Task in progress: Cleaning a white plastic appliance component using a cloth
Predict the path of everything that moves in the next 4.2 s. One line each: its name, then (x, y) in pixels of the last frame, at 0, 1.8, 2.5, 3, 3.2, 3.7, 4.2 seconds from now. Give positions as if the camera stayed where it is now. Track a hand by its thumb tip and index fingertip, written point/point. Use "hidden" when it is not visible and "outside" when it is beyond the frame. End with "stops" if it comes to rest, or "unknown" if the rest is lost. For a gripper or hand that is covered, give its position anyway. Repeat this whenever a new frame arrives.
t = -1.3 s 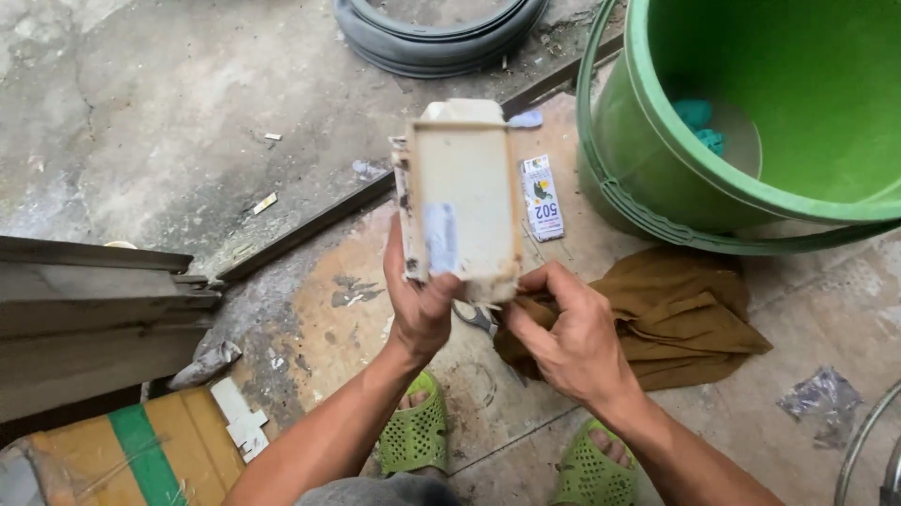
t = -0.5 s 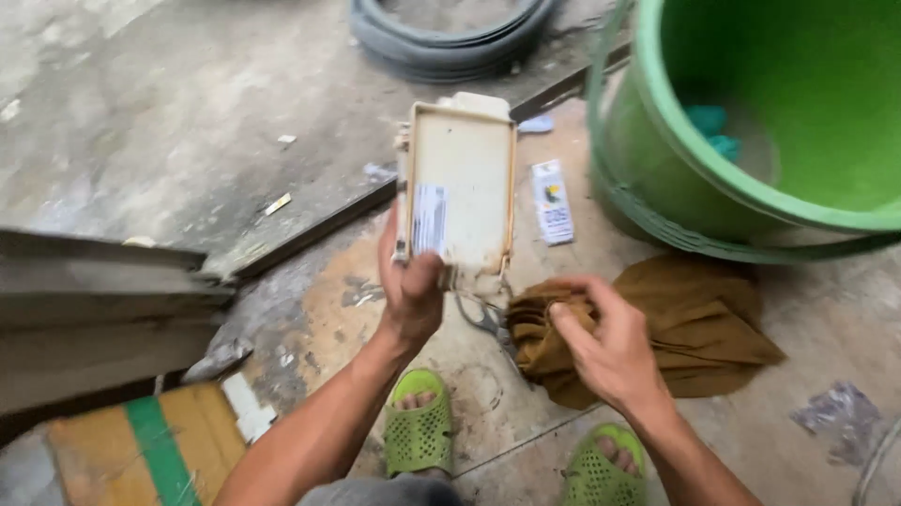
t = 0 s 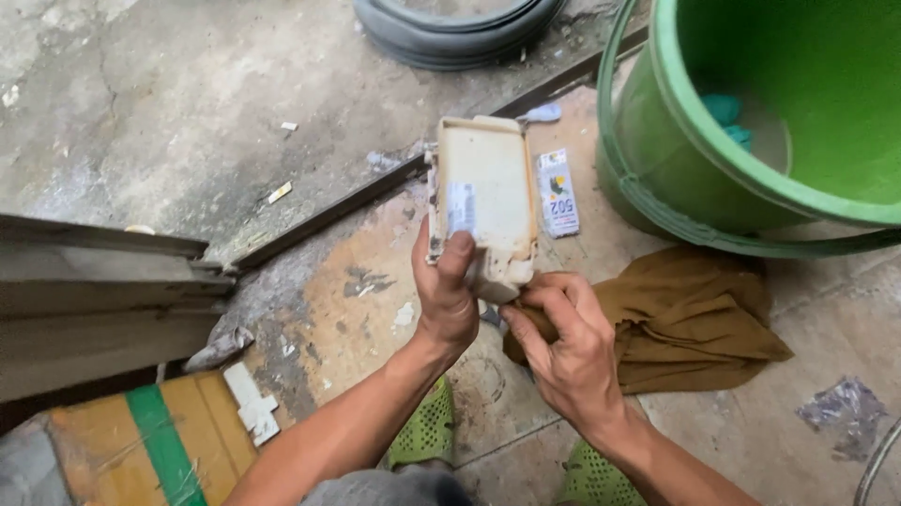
white plastic appliance component: (483, 207) (393, 288) (434, 178) (471, 214) (471, 218) (470, 236) (483, 247)
brown cloth: (662, 323) hidden (659, 337) (644, 336) (646, 335) (638, 336) (660, 358)
left hand: (467, 241)/(476, 202) (365, 244)/(398, 232) (384, 224)/(412, 157) (424, 227)/(443, 184) (435, 238)/(447, 194) (450, 243)/(465, 223) (468, 243)/(477, 252)

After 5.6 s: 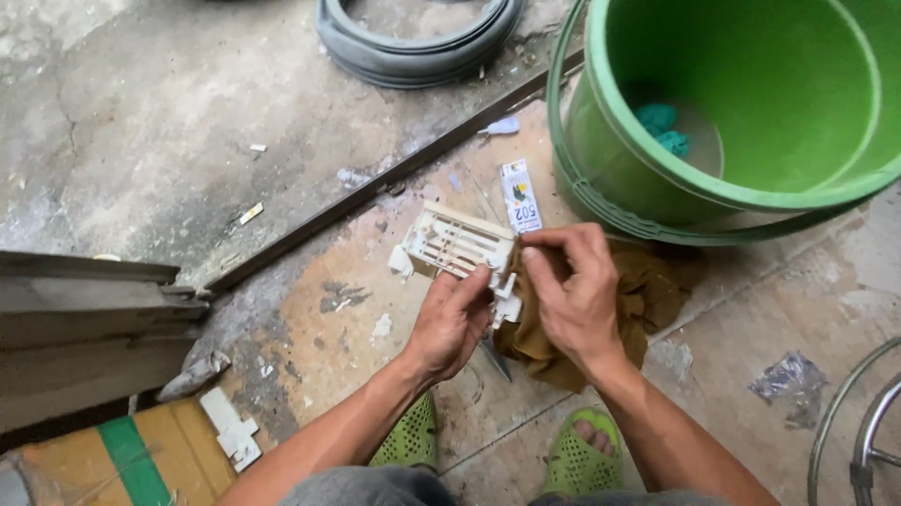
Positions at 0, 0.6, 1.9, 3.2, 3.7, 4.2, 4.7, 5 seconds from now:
white plastic appliance component: (459, 253) (471, 256) (466, 270) (474, 265) (473, 256) (470, 258) (482, 278) (476, 277)
left hand: (479, 271)/(497, 254) (477, 253)/(479, 281) (485, 266)/(485, 290) (490, 280)/(494, 298) (493, 276)/(496, 292) (486, 275)/(496, 285) (491, 285)/(497, 291) (486, 293)/(497, 307)
right hand: (527, 257)/(527, 245) (516, 278)/(516, 264) (505, 291)/(517, 259) (533, 296)/(527, 282) (519, 296)/(520, 267) (544, 277)/(527, 270) (534, 286)/(532, 284) (503, 329)/(517, 252)

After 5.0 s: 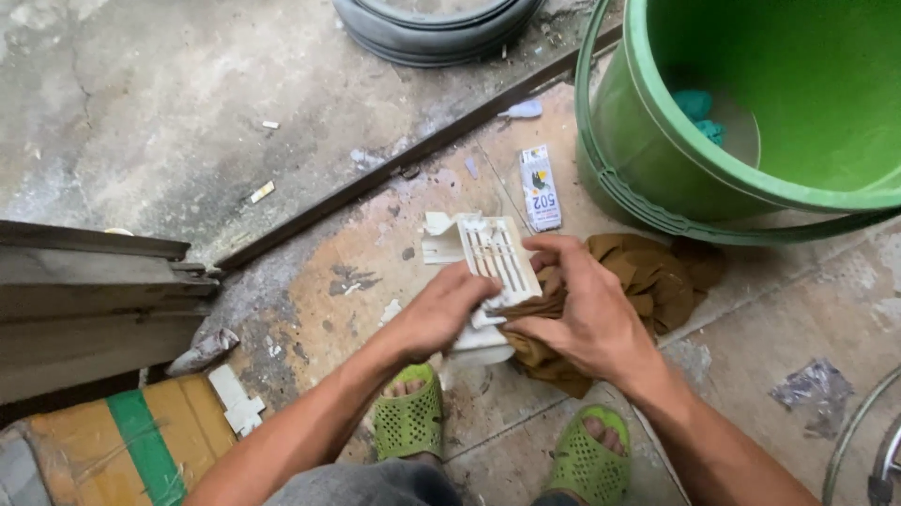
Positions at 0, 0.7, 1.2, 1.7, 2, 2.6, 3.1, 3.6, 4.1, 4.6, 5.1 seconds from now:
white plastic appliance component: (489, 271) (478, 306) (478, 294) (472, 315) (474, 317) (473, 305) (470, 236) (466, 233) (480, 221) (472, 224) (480, 220)
brown cloth: (608, 302) (610, 305) (601, 301) (600, 298) (601, 294) (613, 297) (601, 303) (617, 298) (611, 305) (580, 308) (594, 300)
left hand: (498, 288)/(509, 302) (485, 279)/(488, 285) (503, 273)/(500, 304) (496, 296)/(490, 323) (503, 290)/(498, 315) (492, 277)/(493, 300) (481, 264)/(489, 262) (487, 269)/(509, 254) (496, 268)/(513, 249) (461, 246)/(486, 233) (478, 256)/(501, 255)
right hand: (515, 326)/(532, 246) (504, 320)/(508, 288) (515, 310)/(520, 274) (500, 330)/(499, 309) (503, 322)/(499, 303) (509, 302)/(503, 286) (528, 284)/(555, 261) (529, 269)/(551, 227) (521, 277)/(568, 213) (547, 286)/(571, 225) (542, 282)/(562, 212)

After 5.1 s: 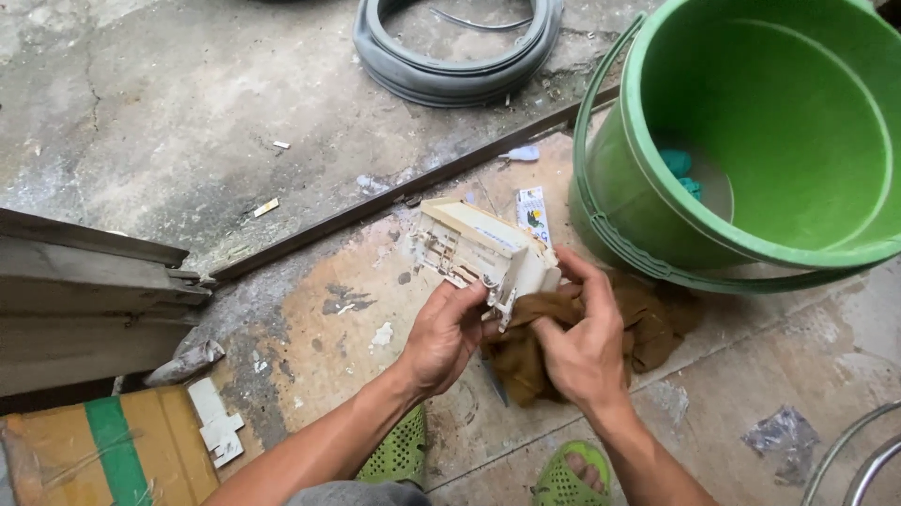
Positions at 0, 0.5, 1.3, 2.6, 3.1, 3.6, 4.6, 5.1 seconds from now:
white plastic appliance component: (483, 253) (488, 252) (466, 256) (477, 251) (481, 264) (460, 249) (474, 255) (480, 246)
brown cloth: (584, 335) (586, 336) (570, 341) (564, 347) (573, 336) (558, 344) (575, 336) (566, 343)
left hand: (479, 286)/(500, 287) (489, 287)/(503, 286) (431, 257)/(455, 255) (437, 257)/(473, 247) (455, 277)/(492, 265) (417, 247)/(458, 237) (449, 261)/(470, 275) (447, 247)/(457, 264)
right hand: (537, 315)/(558, 251) (538, 309)/(559, 248) (575, 308)/(567, 277) (554, 330)/(552, 260) (537, 309)/(530, 310) (591, 314)/(574, 283) (533, 359)/(517, 333) (572, 337)/(549, 297)

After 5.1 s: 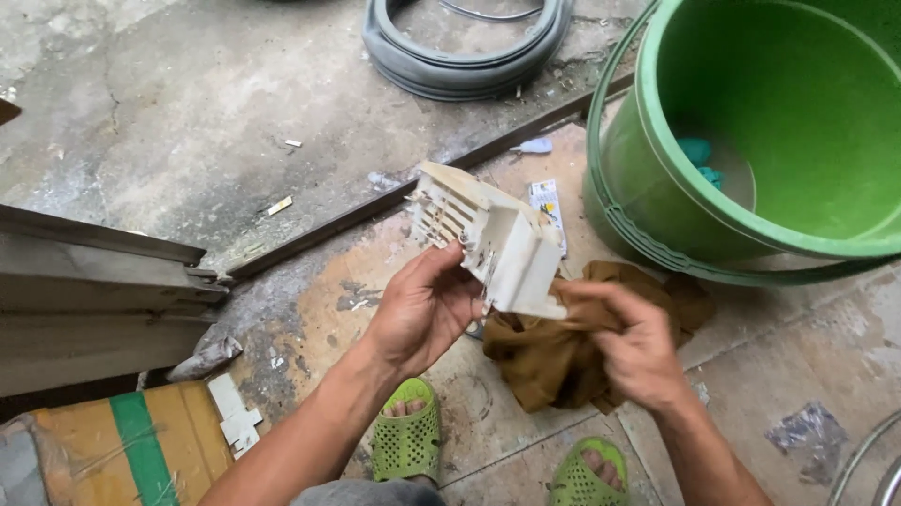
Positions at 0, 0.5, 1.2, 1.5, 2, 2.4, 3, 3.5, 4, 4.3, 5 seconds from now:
white plastic appliance component: (487, 239) (483, 231) (479, 241) (486, 251) (448, 234) (475, 279) (500, 313) (511, 301) (494, 304) (485, 285) (479, 286)
brown cloth: (580, 337) (597, 332) (600, 330) (592, 329) (579, 333) (581, 338) (609, 335) (599, 334) (599, 329) (605, 319) (609, 315)
left hand: (454, 241)/(464, 258) (532, 272)/(536, 271) (518, 271)/(530, 258) (521, 284)/(534, 290) (473, 230)/(478, 251) (448, 256)/(487, 249) (512, 330)/(515, 308) (497, 380)/(510, 281) (525, 348)/(516, 288) (541, 357)/(531, 294) (523, 375)/(536, 294)
right hand: (586, 331)/(562, 290) (533, 323)/(557, 262) (527, 316)/(557, 257) (590, 284)/(571, 266) (615, 302)/(594, 308) (614, 298)/(612, 289) (543, 322)/(541, 278) (566, 292)/(563, 293) (554, 323)/(552, 295) (541, 333)/(556, 308) (544, 338)/(561, 310)

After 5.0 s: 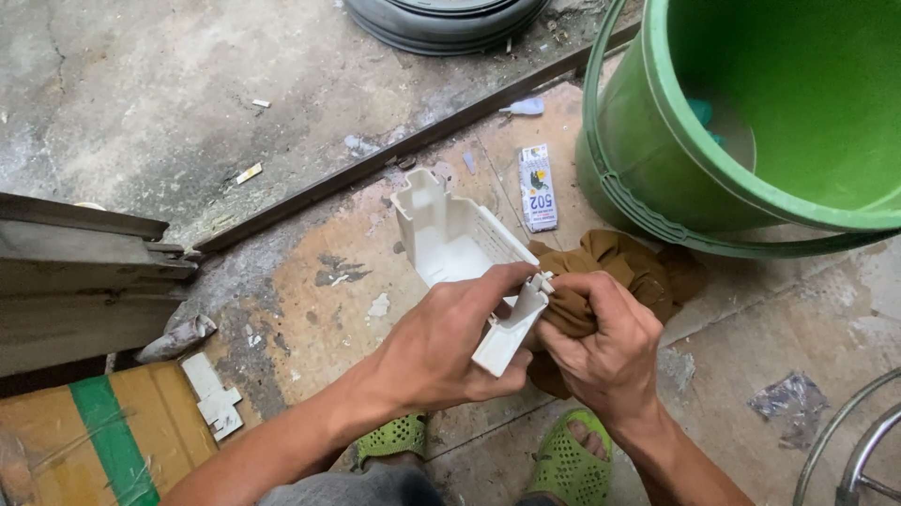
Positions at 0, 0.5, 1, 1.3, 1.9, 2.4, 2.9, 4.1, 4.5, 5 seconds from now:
white plastic appliance component: (469, 261) (468, 267) (482, 284) (487, 289) (485, 288) (482, 274) (467, 273) (464, 245) (483, 280) (472, 282)
brown cloth: (608, 291) (607, 292) (593, 311) (597, 312) (596, 314) (604, 300) (609, 292) (609, 295) (608, 302) (608, 295)
left hand: (516, 356)/(531, 270) (512, 365)/(528, 279) (487, 345)/(507, 265) (492, 349)/(513, 269) (488, 344)/(510, 268) (493, 316)/(496, 247) (479, 310)/(473, 253) (510, 326)/(495, 264) (494, 321)/(497, 268) (496, 322)/(495, 277)
right hand: (538, 315)/(557, 286) (539, 320)/(552, 292) (570, 320)/(569, 283) (574, 315)/(558, 295) (594, 338)/(583, 302) (526, 318)/(538, 291) (516, 326)/(496, 283) (517, 322)/(526, 284) (525, 307)/(526, 280) (511, 294)/(507, 278)

